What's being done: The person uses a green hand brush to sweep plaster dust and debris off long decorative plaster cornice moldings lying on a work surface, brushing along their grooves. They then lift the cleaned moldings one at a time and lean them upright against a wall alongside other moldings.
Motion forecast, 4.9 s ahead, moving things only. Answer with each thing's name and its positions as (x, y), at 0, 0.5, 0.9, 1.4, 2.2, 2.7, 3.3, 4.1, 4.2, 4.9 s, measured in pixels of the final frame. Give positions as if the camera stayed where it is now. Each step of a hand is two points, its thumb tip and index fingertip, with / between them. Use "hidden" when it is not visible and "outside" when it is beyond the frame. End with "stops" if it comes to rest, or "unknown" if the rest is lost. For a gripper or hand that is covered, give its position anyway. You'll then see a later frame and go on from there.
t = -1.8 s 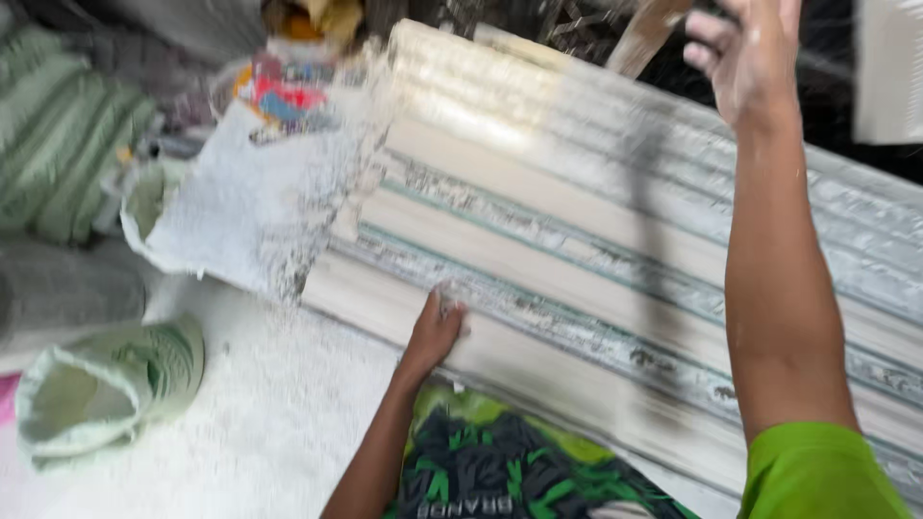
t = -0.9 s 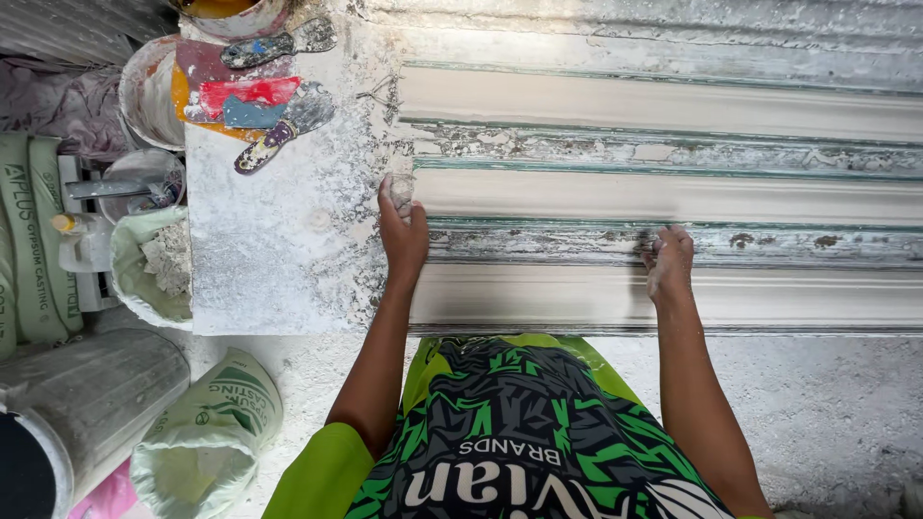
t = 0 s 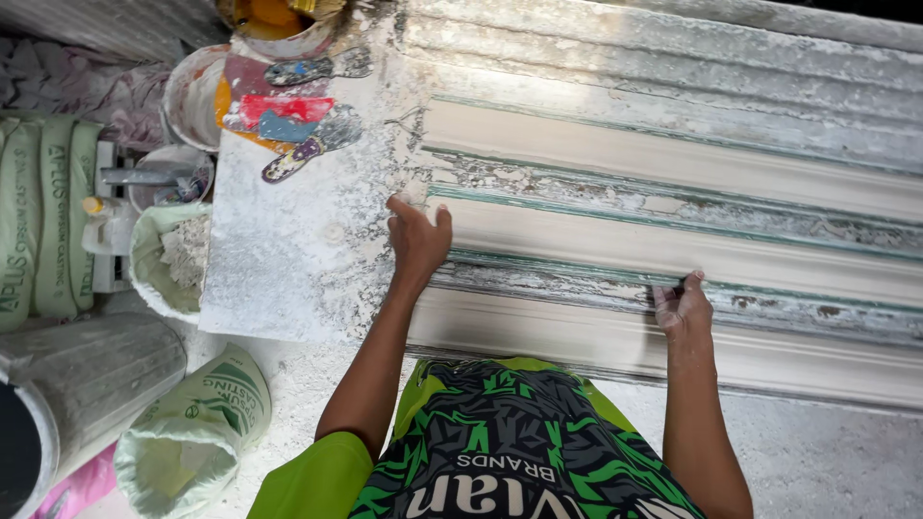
long green-edged cornice mold: (663, 248) (690, 244) (755, 255) (765, 270) (726, 315) (681, 307) (664, 291) (664, 271) (662, 268) (666, 244)
left hand: (444, 210)/(400, 195) (504, 209)/(480, 161) (614, 237)/(640, 215) (611, 255)/(640, 240) (527, 302)/(560, 284) (532, 295)/(562, 276) (544, 270)/(566, 256) (552, 231)/(559, 199) (551, 229)/(557, 198) (569, 213)/(568, 188)
right hand: (702, 261)/(681, 266) (714, 240)/(698, 251) (744, 249)/(709, 247) outside (899, 336)/(887, 349) outside outside outside outside (778, 175)/(771, 186)

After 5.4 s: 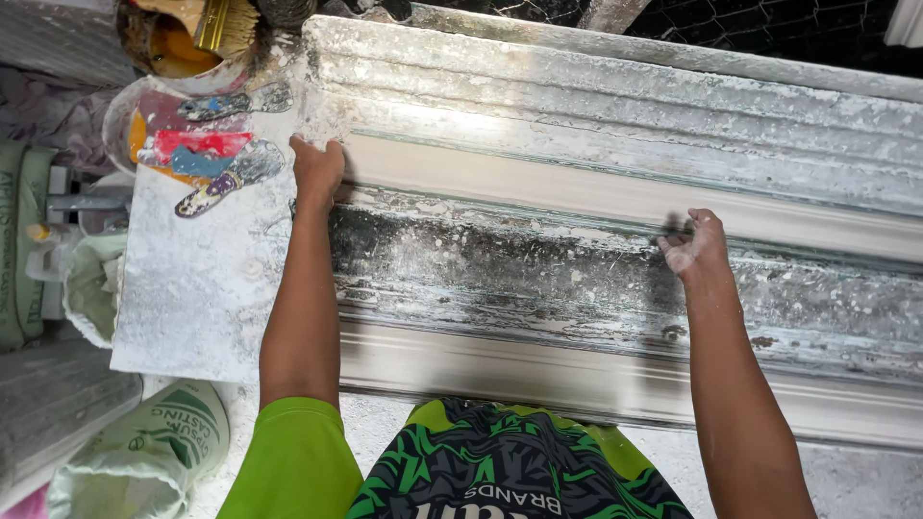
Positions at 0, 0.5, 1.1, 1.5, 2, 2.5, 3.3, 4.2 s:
long green-edged cornice mold: (620, 199) (632, 207) (664, 210) (665, 209) (726, 202) (750, 200) (734, 230) (718, 204)
left hand: (335, 135)/(286, 128) (354, 133)/(318, 130) (353, 136)/(319, 117) (387, 131)/(342, 88) (644, 197)/(673, 171) (628, 181)/(656, 167) (587, 212)/(605, 194) (595, 175)/(598, 146)
right hand: (691, 200)/(686, 216) (692, 209)/(691, 237) (709, 217)/(692, 215) (704, 206)/(689, 212) (728, 185)/(703, 207) (841, 237)/(842, 233) outside outside

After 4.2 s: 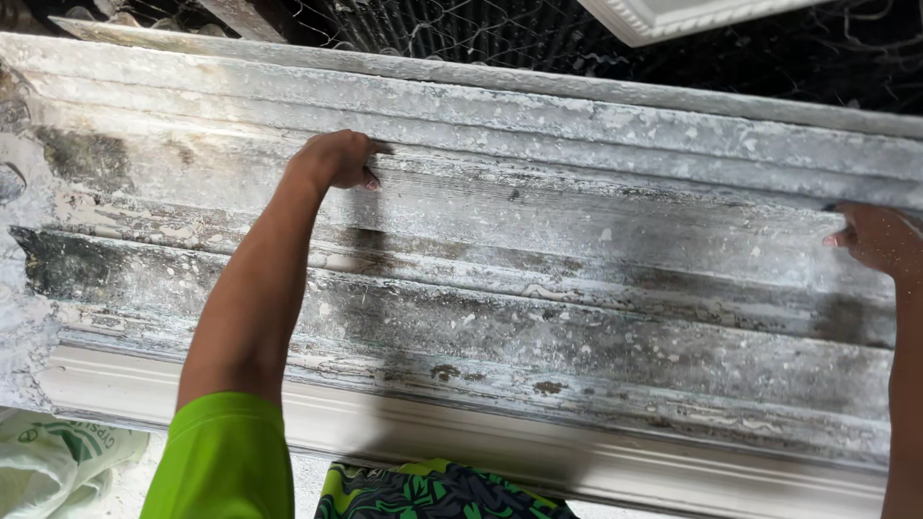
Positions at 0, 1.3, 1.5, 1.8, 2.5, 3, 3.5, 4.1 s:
long green-edged cornice mold: (498, 223) (466, 225) (464, 222) (451, 232) (267, 291) stops
long gray cornice mold: (476, 437) (476, 437) (476, 437) (476, 437) (476, 437) (455, 363) (487, 386) (478, 378)
left hand: (377, 188)/(389, 155) (390, 203)/(408, 164) (395, 199)/(404, 161) (374, 195)/(371, 158) (250, 387)/(233, 357) (51, 364)/(41, 350) (58, 351)/(41, 353) (84, 344)/(33, 339)
right hand: (797, 235)/(816, 199) (788, 258)/(808, 239) (780, 242)/(798, 223) (657, 246)/(657, 226) (489, 422)/(506, 394) (439, 459)/(475, 448) (455, 464)/(468, 451) (458, 443)/(453, 457)

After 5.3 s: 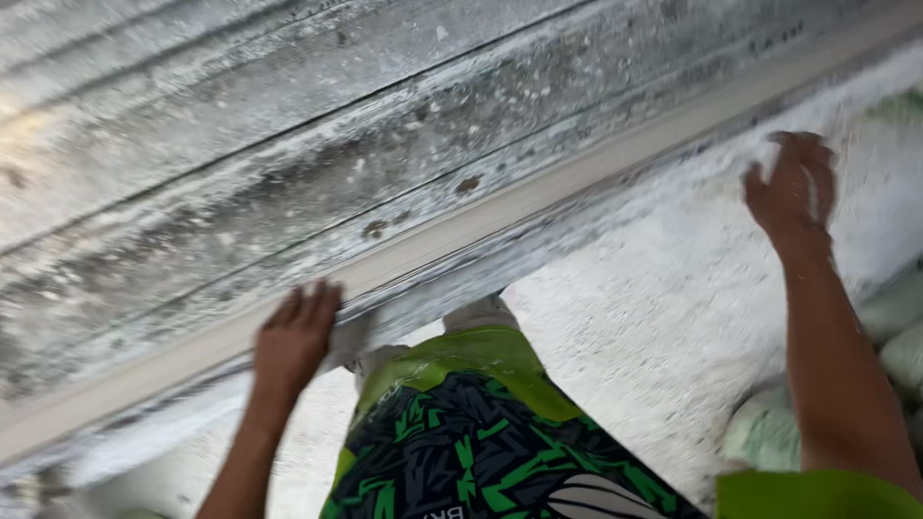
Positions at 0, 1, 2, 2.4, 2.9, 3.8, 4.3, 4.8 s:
long gray cornice mold: (469, 228) (511, 221) (482, 220) (469, 223) (472, 220) (393, 238) (344, 267) (332, 277)
left hand: (322, 313)/(336, 282) (279, 335)/(286, 322) (279, 302)/(274, 295) (283, 299)/(289, 263) (285, 297)/(288, 259) (300, 261)/(284, 249) (302, 266)/(286, 242) (251, 268)/(245, 249)
right hand: (744, 170)/(763, 150) (808, 86)/(799, 66) (725, 88)/(703, 64) (711, 94)/(682, 70) (706, 98)/(684, 69) (478, 131)/(481, 119) (359, 207)/(359, 198) (379, 222)/(375, 205)

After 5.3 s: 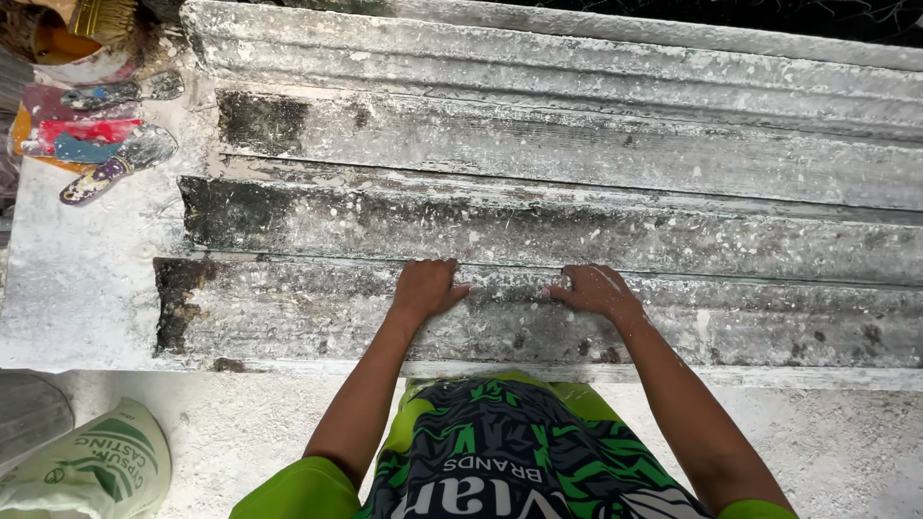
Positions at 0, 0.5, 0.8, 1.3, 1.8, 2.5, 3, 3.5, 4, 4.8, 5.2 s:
long green-edged cornice mold: (562, 148) (562, 148) (562, 148) (542, 175) (536, 184) (544, 179) (543, 179) (547, 177) (546, 179) (565, 167) (576, 168)
left hand: (467, 291)/(448, 278) (466, 256)/(451, 261) (451, 184)/(444, 174) (478, 148)/(469, 115) (479, 151)/(463, 128) (479, 147)/(462, 127) (477, 147)/(460, 128) (479, 147)/(461, 128) (478, 143)/(461, 127) (483, 136)/(465, 120) (487, 139)/(468, 121)
right hand: (545, 291)/(573, 289) (582, 258)/(585, 267) (612, 206)/(616, 208) (575, 155)/(586, 120) (575, 162)/(597, 146) (574, 158)/(595, 144) (573, 155)/(596, 139) (574, 151)/(599, 131) (571, 153)/(593, 134) (578, 141)/(601, 125) (588, 141)/(610, 128)

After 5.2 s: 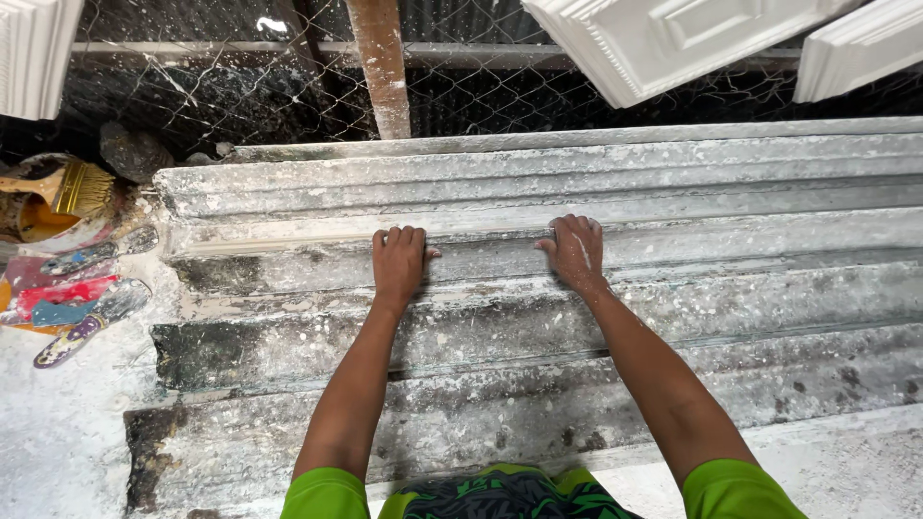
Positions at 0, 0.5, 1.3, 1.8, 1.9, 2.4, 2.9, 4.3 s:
long green-edged cornice mold: (534, 254) (557, 264) (601, 283) (596, 206) (596, 201) (582, 210) (589, 202) (561, 204)
cream plaster cornice molding: (519, 225) (519, 225) (519, 225) (519, 225) (519, 225) (519, 225) (519, 225) (531, 272)
left hand: (440, 249)/(420, 236) (477, 273)/(474, 252) (478, 300)/(485, 288) (469, 211)/(470, 207) (473, 202)/(473, 197) (474, 194)/(471, 187) (472, 190)/(467, 175) (436, 221)/(384, 234)
right hand: (532, 239)/(549, 225) (545, 258)/(558, 244) (833, 243)/(828, 256) (860, 182)/(866, 190) (847, 174)/(853, 183) (799, 167)/(799, 176) (783, 190)/(788, 188) (753, 222)/(822, 217)

